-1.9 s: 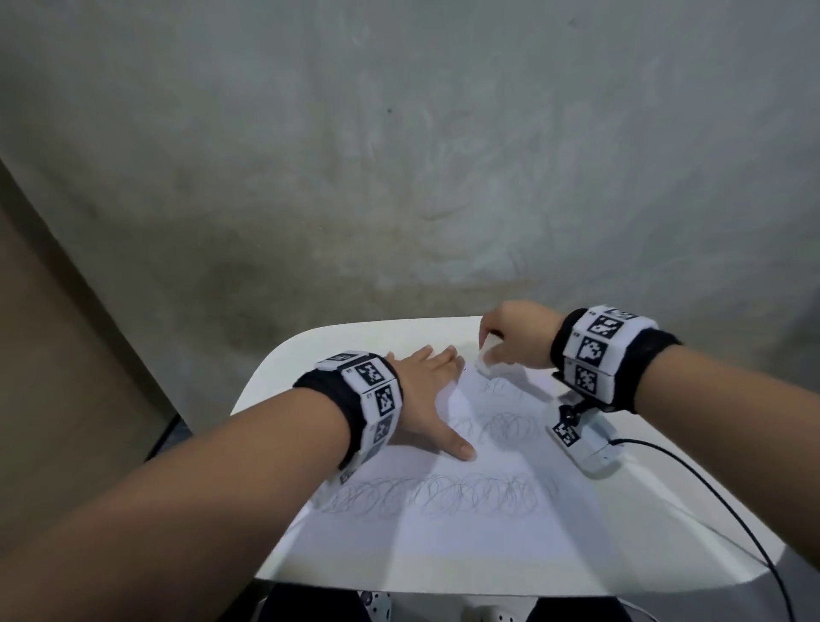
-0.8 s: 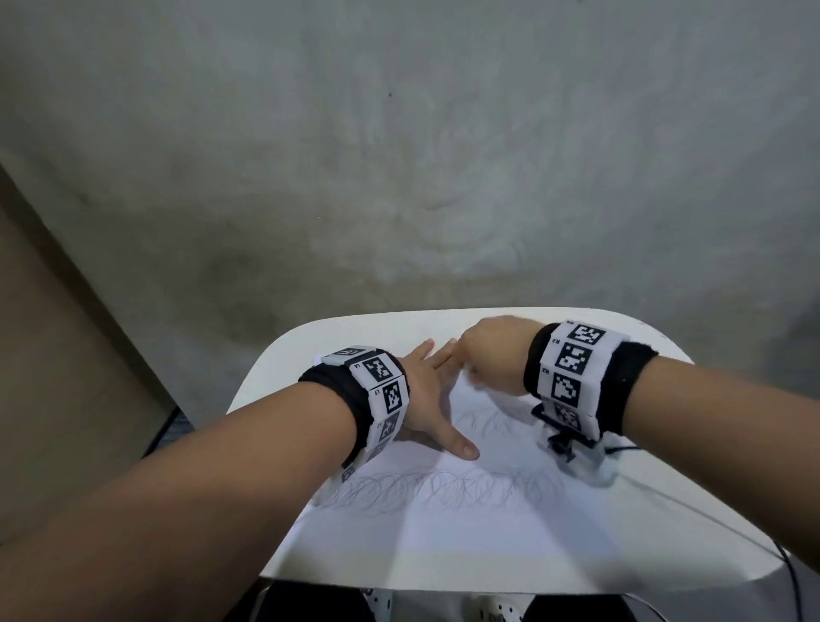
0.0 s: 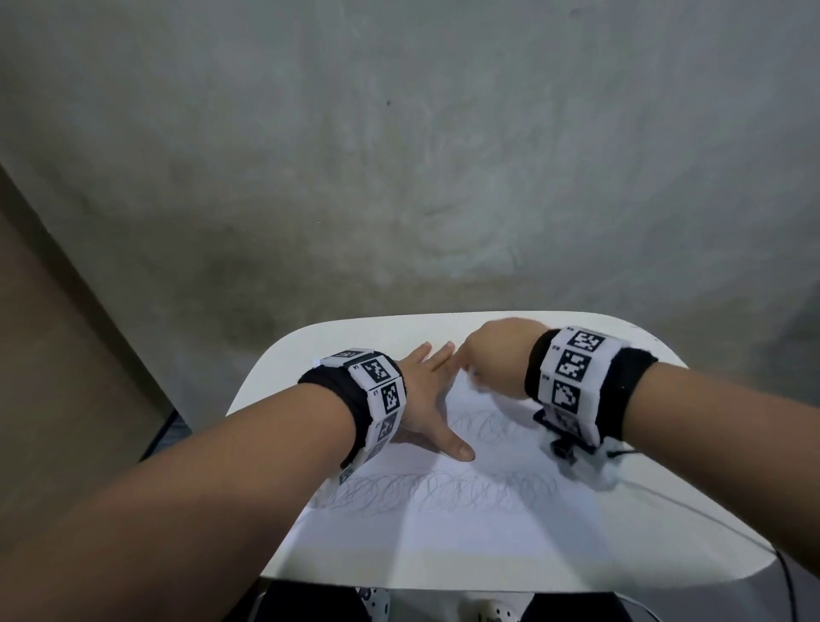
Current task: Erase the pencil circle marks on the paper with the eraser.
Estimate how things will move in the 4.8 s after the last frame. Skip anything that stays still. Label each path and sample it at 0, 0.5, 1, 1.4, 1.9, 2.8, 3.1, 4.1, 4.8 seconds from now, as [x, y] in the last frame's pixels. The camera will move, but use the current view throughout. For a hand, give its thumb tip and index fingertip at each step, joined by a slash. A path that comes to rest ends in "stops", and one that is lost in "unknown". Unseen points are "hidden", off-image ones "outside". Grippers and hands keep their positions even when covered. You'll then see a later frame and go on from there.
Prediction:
white eraser: [480, 376] [492, 365] [504, 359] [513, 332] [514, 365] [499, 383] [494, 389] [514, 364] [502, 366]
left hand: [467, 460]/[465, 351] [465, 458]/[462, 352] [465, 456]/[460, 352] [466, 457]/[461, 350] [494, 460]/[489, 351] [496, 462]/[491, 354] [495, 463]/[494, 352] [492, 461]/[488, 352] [484, 458]/[476, 345]
right hand: [482, 373]/[483, 377] [497, 357]/[497, 371] [511, 355]/[510, 364] [514, 333]/[506, 339] [512, 359]/[517, 354] [494, 375]/[498, 371] [496, 385]/[497, 375] [516, 363]/[523, 356] [530, 348]/[549, 349]

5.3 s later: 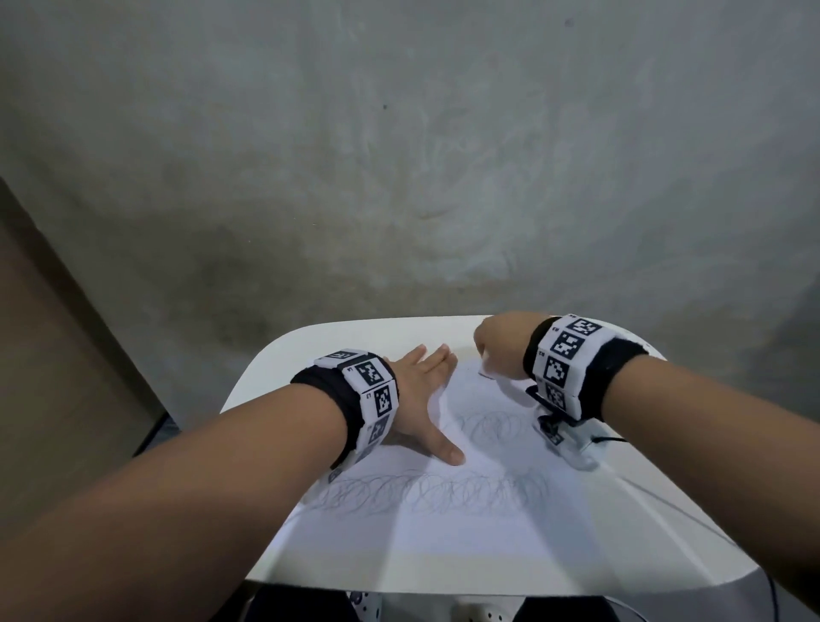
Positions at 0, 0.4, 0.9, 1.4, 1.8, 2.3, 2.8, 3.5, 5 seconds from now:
white eraser: [487, 371] [500, 360] [517, 348] [519, 391] [519, 414] [508, 442] [517, 412] [498, 413] [491, 393]
left hand: [455, 463]/[453, 355] [456, 464]/[461, 355] [456, 458]/[453, 354] [488, 482]/[496, 368] [484, 483]/[497, 368] [482, 483]/[497, 369] [481, 483]/[498, 369] [482, 484]/[489, 363] [455, 483]/[471, 364]
right hand: [485, 364]/[491, 363] [466, 381]/[465, 377] [517, 354]/[516, 359] [521, 380]/[509, 377] [520, 410]/[517, 411] [512, 441]/[508, 435] [519, 405]/[512, 403] [501, 414]/[501, 419] [489, 394]/[493, 402]

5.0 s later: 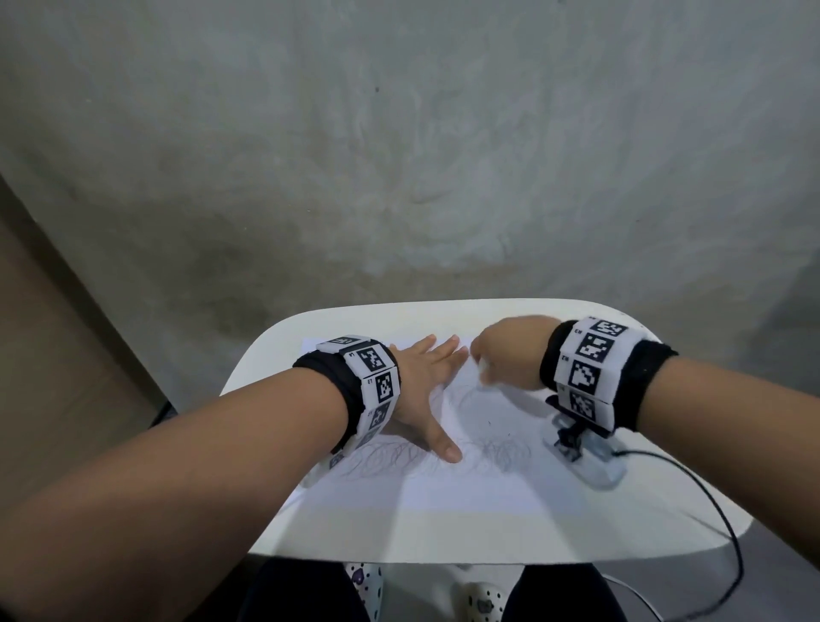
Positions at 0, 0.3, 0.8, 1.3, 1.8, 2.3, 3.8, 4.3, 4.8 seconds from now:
white eraser: [484, 373] [486, 370] [457, 405] [499, 347] [514, 345] [509, 348] [488, 382] stops
left hand: [450, 460]/[465, 347] [451, 460]/[468, 347] [451, 460]/[469, 350] [452, 459]/[465, 347] [477, 499]/[512, 406] [470, 441]/[457, 354] [428, 453]/[447, 347] [435, 450]/[449, 345] [435, 449]/[447, 344]
right hand: [483, 374]/[486, 381] [481, 372]/[480, 371] [463, 410]/[450, 399] [495, 350]/[506, 346] [509, 351]/[517, 345] [506, 353]/[511, 349] [491, 375]/[498, 368] [481, 373]/[480, 368] [484, 367]/[490, 373]

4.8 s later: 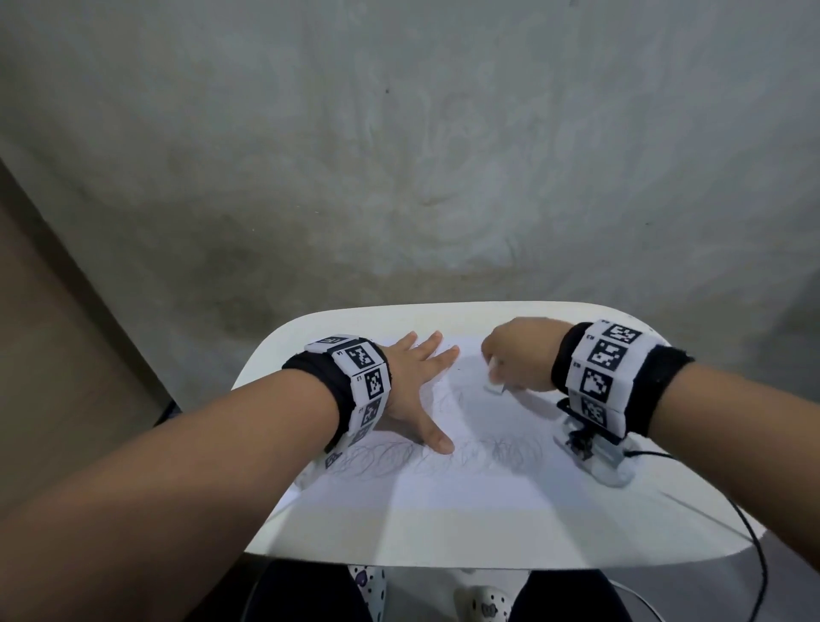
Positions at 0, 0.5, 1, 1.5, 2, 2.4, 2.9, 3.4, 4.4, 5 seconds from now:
white eraser: [495, 380] [455, 407] [461, 388] [467, 372] [465, 374] [459, 371] [451, 367] [440, 376] [421, 399] [450, 372]
left hand: [444, 453]/[455, 346] [443, 453]/[456, 348] [446, 453]/[457, 348] [445, 453]/[457, 347] [402, 456]/[424, 349] stops
right hand: [494, 370]/[499, 377] [466, 406]/[471, 406] [467, 387]/[464, 382] [469, 366]/[469, 363] [470, 364]/[481, 367] [447, 391]/[441, 392] [454, 360]/[461, 365] [443, 372]/[447, 381] [419, 398]/[410, 396] [431, 405]/[434, 406]

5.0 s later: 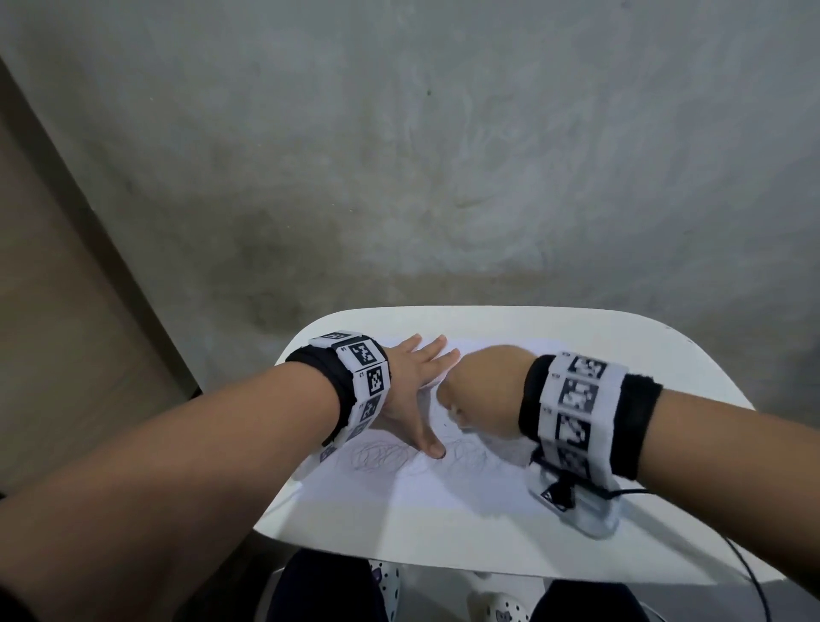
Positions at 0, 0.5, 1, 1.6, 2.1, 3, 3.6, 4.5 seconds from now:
white eraser: [482, 375] [505, 355] [517, 357] [517, 357] [473, 374] [473, 375] [467, 381] hidden
white paper sheet with pencil circles: [461, 427] [460, 427] [458, 424] [464, 423] [475, 425] [479, 425] stops
left hand: [435, 455]/[458, 353] [434, 457]/[455, 352] [447, 424]/[444, 349] [435, 509]/[480, 430] [426, 444]/[433, 346] [428, 458]/[438, 348] stops
right hand: [463, 406]/[465, 408] [509, 358]/[517, 367] [514, 358]/[523, 364] [513, 358]/[521, 364] [456, 358]/[461, 368] [471, 375]/[470, 367] [465, 385]/[459, 377] [441, 404]/[436, 387]

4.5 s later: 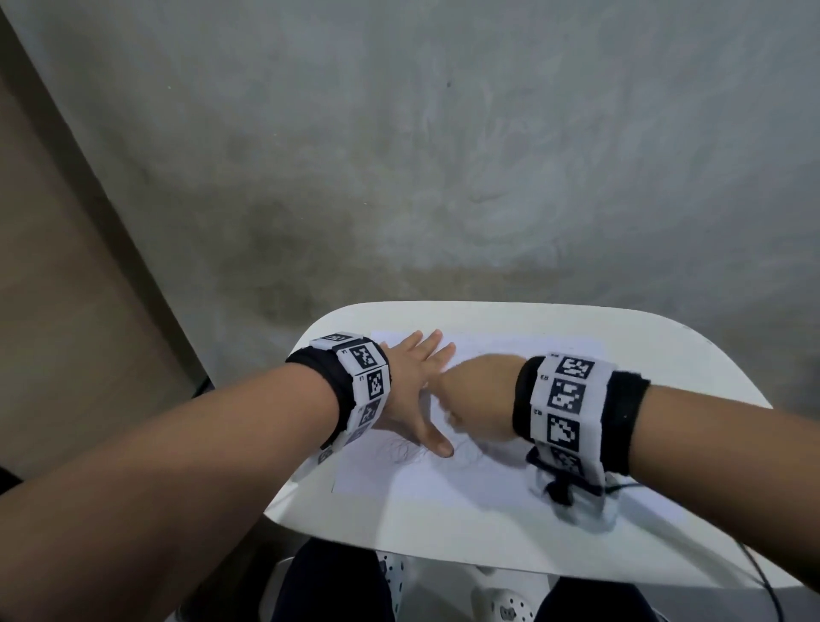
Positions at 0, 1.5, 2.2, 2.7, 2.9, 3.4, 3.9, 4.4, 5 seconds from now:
white eraser: hidden hidden [499, 363] [450, 398] [475, 371] [462, 387] [445, 403] [442, 403] [536, 360]
white paper sheet with pencil circles: [496, 423] [497, 422] [499, 419] [496, 425] [498, 424] [501, 423] [506, 422] [508, 423] [553, 421]
left hand: [442, 454]/[453, 344] [444, 454]/[452, 345] [424, 447]/[435, 341] [411, 452]/[427, 344] [413, 452]/[427, 343] [424, 455]/[425, 345] [428, 454]/[425, 344] [428, 454]/[426, 343] [443, 455]/[450, 344]
right hand: [457, 399]/[450, 382] [458, 391]/[454, 382] [506, 370]/[510, 376] [457, 410]/[456, 398] [476, 370]/[482, 373] [465, 386]/[469, 388] [453, 398]/[457, 402] [460, 397]/[464, 396] [532, 360]/[539, 380]

